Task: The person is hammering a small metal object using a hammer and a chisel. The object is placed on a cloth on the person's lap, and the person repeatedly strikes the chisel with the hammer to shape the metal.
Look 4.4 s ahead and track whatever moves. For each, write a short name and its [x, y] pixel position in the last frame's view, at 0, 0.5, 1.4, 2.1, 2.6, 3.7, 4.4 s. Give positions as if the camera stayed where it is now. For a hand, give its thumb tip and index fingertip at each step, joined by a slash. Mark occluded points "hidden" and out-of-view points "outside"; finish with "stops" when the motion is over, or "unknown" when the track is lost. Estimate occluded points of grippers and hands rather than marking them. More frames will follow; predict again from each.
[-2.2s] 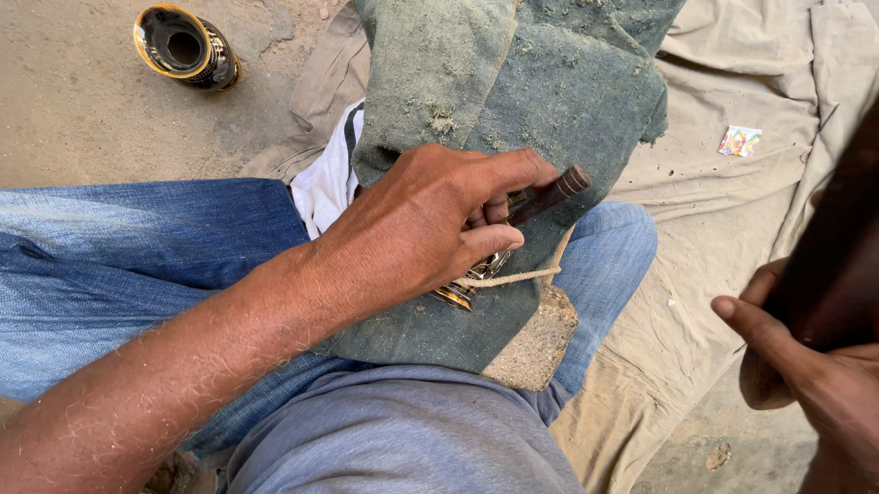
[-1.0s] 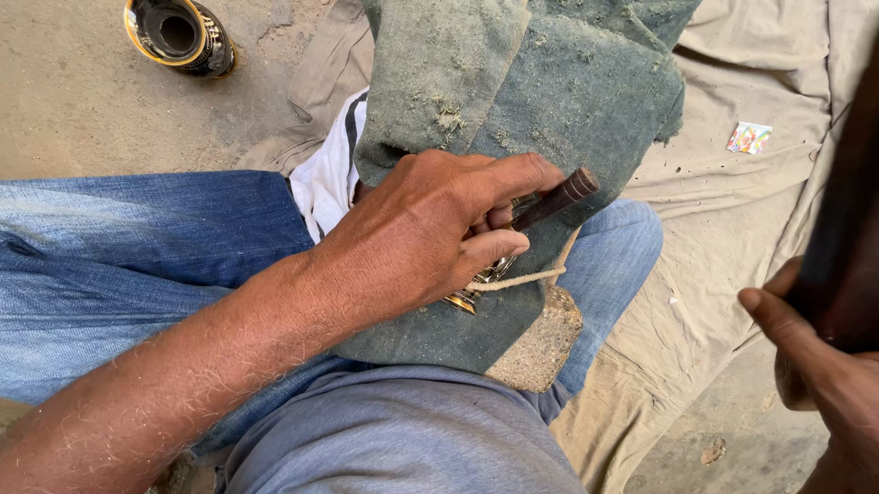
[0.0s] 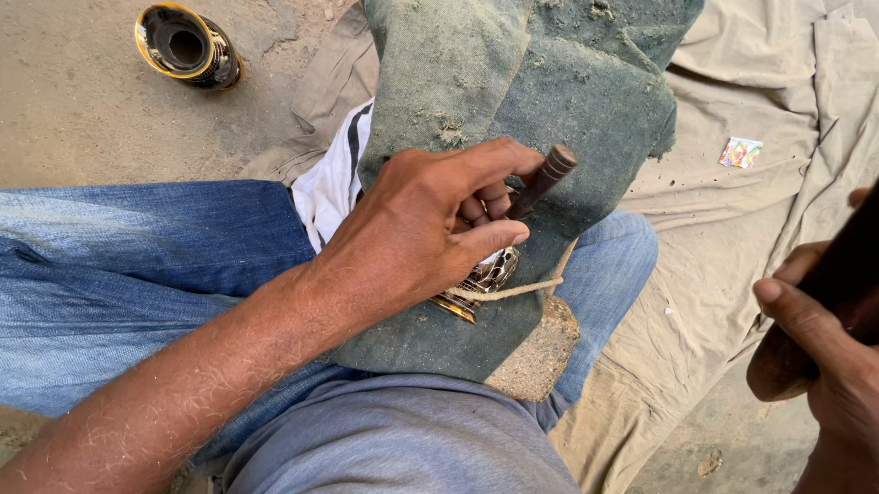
dark metal chisel: [537, 185] [562, 210] [538, 187] [510, 208] [552, 229] stops
dark wooden mallet stick: [835, 295] [832, 261] [800, 231] [819, 241] [722, 248] [761, 240] [815, 333]
left hand: [523, 241]/[540, 174] [533, 254]/[574, 189] [525, 238]/[548, 177] [512, 262]/[509, 216] [525, 268]/[560, 204] [521, 271]/[558, 207] [523, 271]/[555, 210]
right hand: [773, 290]/[850, 233] [749, 293]/[771, 308] [706, 299]/[767, 244] [727, 299]/[759, 287] [706, 322]/[734, 260] [714, 321]/[745, 322] [726, 318]/[793, 265]

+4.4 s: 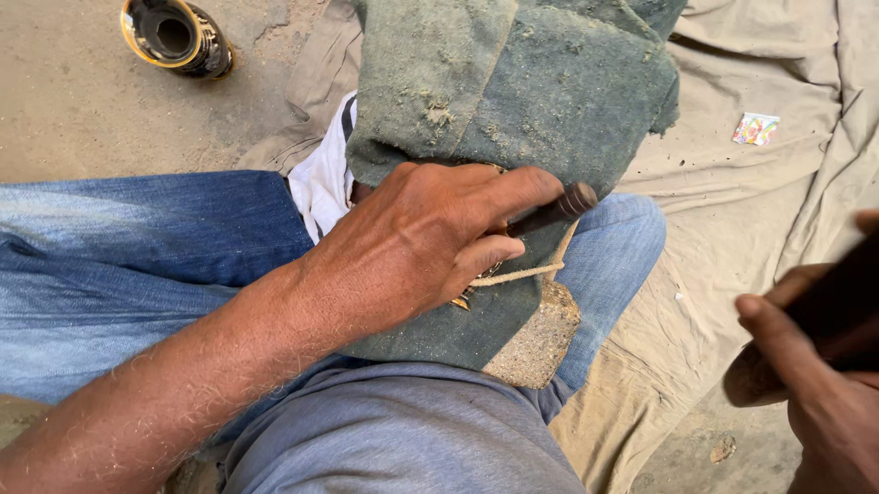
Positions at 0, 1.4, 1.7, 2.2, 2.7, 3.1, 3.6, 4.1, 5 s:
dark metal chisel: [549, 213] [412, 177] [444, 187] [431, 160] [412, 130] [554, 188] [565, 200] [558, 198] [566, 209]
dark wooden mallet stick: [831, 316] [563, 323] [560, 328] [614, 272] [616, 267] [779, 313] [767, 284] [793, 233] [764, 252]
left hand: [519, 255]/[550, 191] [433, 225]/[432, 174] [457, 231]/[455, 180] [466, 191]/[444, 156] [459, 174]/[440, 138] [534, 237]/[564, 168] [542, 247]/[574, 173] [539, 247]/[575, 176] [537, 251]/[582, 181]
right hand: [735, 301]/[808, 244] [533, 336]/[547, 311] [531, 343]/[544, 316] [534, 325]/[557, 255] [559, 311]/[577, 261] [643, 359]/[706, 295] [654, 349]/[709, 292] [726, 329]/[766, 301] [735, 323]/[768, 264]

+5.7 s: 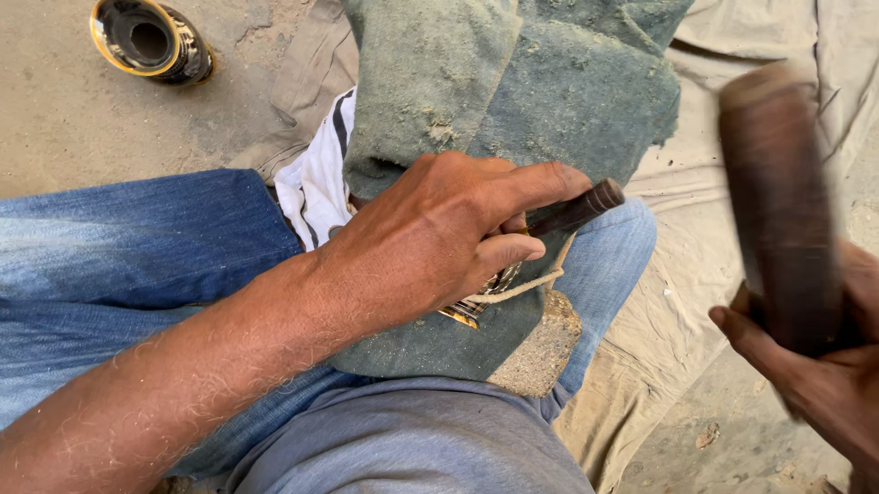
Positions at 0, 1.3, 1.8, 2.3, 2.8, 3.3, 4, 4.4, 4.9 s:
dark metal chisel: [569, 214] [573, 216] [573, 214] [564, 211] [555, 213] [387, 200] [383, 268] [483, 214] [496, 175]
dark wooden mallet stick: [784, 226] [752, 243] [832, 212] [736, 231] [862, 278] [586, 331] [573, 312] [595, 316] [715, 223]
left hand: [544, 259]/[588, 183] [540, 259]/[586, 190] [540, 260]/[586, 186] [531, 256]/[580, 178] [524, 253]/[570, 179] [403, 245]/[404, 194] [382, 272]/[403, 255] [477, 243]/[495, 201] [499, 224]/[507, 145]
right hand: [726, 323]/[748, 293] [732, 317]/[764, 265] [729, 302]/[761, 281] [719, 304]/[754, 265] [744, 307]/[804, 245] [562, 334]/[582, 300] [551, 310]/[562, 293] [575, 318]/[585, 290] [661, 302]/[703, 241]

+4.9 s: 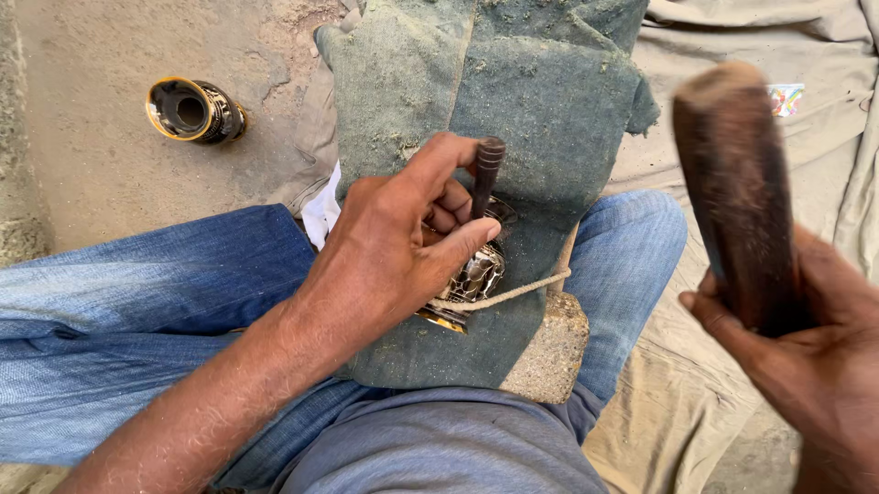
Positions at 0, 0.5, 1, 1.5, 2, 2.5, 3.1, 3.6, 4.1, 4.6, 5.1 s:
dark metal chisel: [483, 185] [477, 189] [494, 193] [525, 202] [541, 203] [550, 204] [551, 212] [549, 207] [449, 146] [459, 179] [269, 168]
dark wooden mallet stick: [742, 206] [693, 131] [751, 89] [707, 206] [795, 223] [791, 208] [719, 230] [718, 229] [682, 298] [622, 312] [629, 308]
black and gold engraved vase: [470, 268] [470, 268] [470, 268] [470, 268] [470, 268] [470, 268] [470, 268] [470, 268] [470, 268] [461, 236] [344, 195]
left hand: [493, 231]/[490, 155] [489, 237]/[467, 150] [496, 246]/[489, 167] [514, 245]/[532, 169] [523, 256]/[547, 189] [527, 251]/[557, 184] [530, 255]/[564, 187] [521, 254]/[551, 184] [456, 209]/[458, 156] [495, 252]/[449, 192] [337, 203]/[341, 86]
right hand: [693, 296]/[731, 227] [766, 212]/[753, 143] [753, 219]/[752, 190] [740, 268]/[753, 197] [713, 295]/[760, 213] [711, 315]/[731, 276] [724, 304]/[748, 236] [713, 297]/[729, 222] [637, 322]/[658, 294] [594, 306]/[605, 292] [600, 295]/[610, 288]

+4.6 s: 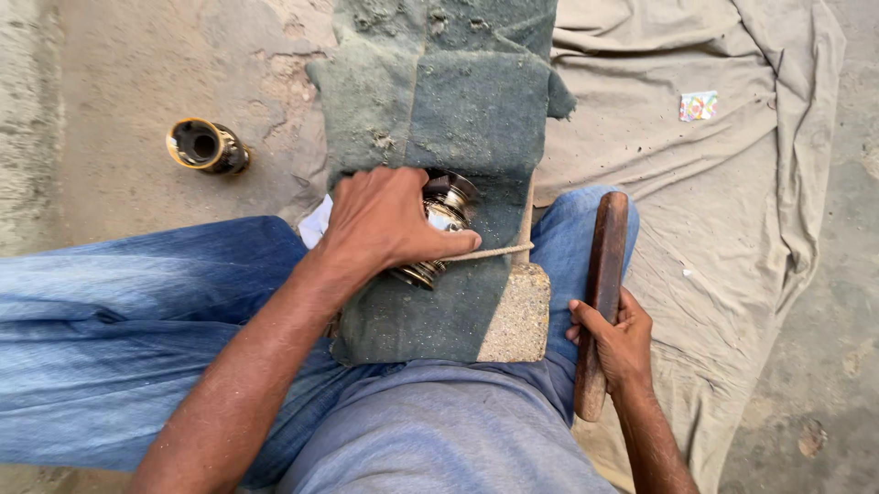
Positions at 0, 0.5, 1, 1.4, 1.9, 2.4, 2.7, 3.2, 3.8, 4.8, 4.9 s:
dark metal chisel: [433, 185] [270, 173] [277, 160] [288, 159] [306, 190] [291, 155] [273, 162] [220, 109] hidden [457, 246] [405, 203]
dark wooden mallet stick: [600, 305] [606, 301] [618, 299] [623, 294] hidden hidden hidden hidden hidden hidden hidden
black and gold engraved vase: [437, 228] [334, 181] [335, 183] [339, 178] [363, 217] [354, 181] [335, 175] [258, 121] [290, 129] stops
black and gold engraved vase: [207, 145] [207, 145] [207, 145] [207, 145] [207, 145] [207, 145] [207, 145] [207, 145] [197, 145] [503, 260] [505, 256]
left hand: [469, 244]/[426, 200] [327, 194]/[327, 109] [303, 178]/[347, 104] [293, 164]/[349, 118] [307, 202]/[373, 161] [282, 148]/[365, 105] [288, 136]/[334, 72] [313, 66]/[206, 25] [300, 145]/[229, 67] [476, 283]/[506, 178] [452, 231]/[459, 194]
right hand: [573, 301]/[582, 289] [578, 292]/[587, 285] [585, 285]/[593, 281] [591, 282]/[597, 276] [626, 405]/[642, 341] [613, 376]/[619, 314] [620, 371]/[624, 312] [642, 413]/[634, 361] [654, 420]/[631, 385] [468, 302]/[518, 221] [487, 292]/[528, 221]

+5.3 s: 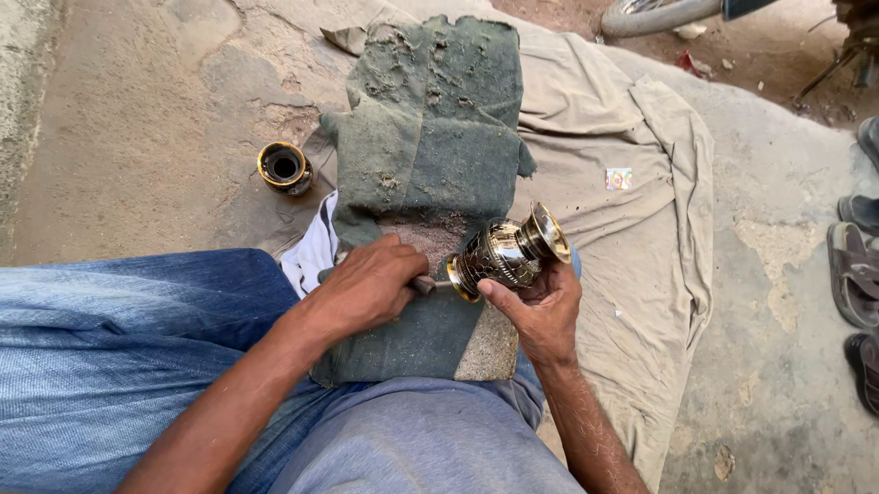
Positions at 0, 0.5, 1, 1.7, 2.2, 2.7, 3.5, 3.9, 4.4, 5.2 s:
dark metal chisel: [419, 283] [411, 325] [423, 410] [427, 228] [468, 238] [481, 249] [483, 251] [483, 252] [475, 249] [479, 242]
dark wooden mallet stick: hidden hidden hidden [523, 273] [633, 257] [669, 217] [639, 250] [620, 269] [603, 243] [668, 256]
black and gold engraved vase: [507, 254] [430, 253] [439, 256] stops
thin beige rope: [439, 284] [427, 303] [450, 280] stops
left hand: [412, 299]/[415, 287] [441, 316]/[426, 303] [431, 407]/[443, 389] [427, 272]/[425, 234] [465, 276]/[472, 229] [468, 283]/[479, 229] [466, 285]/[483, 230] [467, 284]/[485, 228] [463, 278]/[480, 224] [469, 274]/[479, 224]
right hand: [484, 283]/[518, 232] [431, 254]/[438, 263] [483, 234]/[474, 237] [498, 260]/[508, 237] [594, 331]/[603, 302] [626, 280]/[631, 253] [646, 290]/[636, 263] [651, 283]/[644, 256] [616, 286]/[615, 254] [618, 302]/[640, 256]

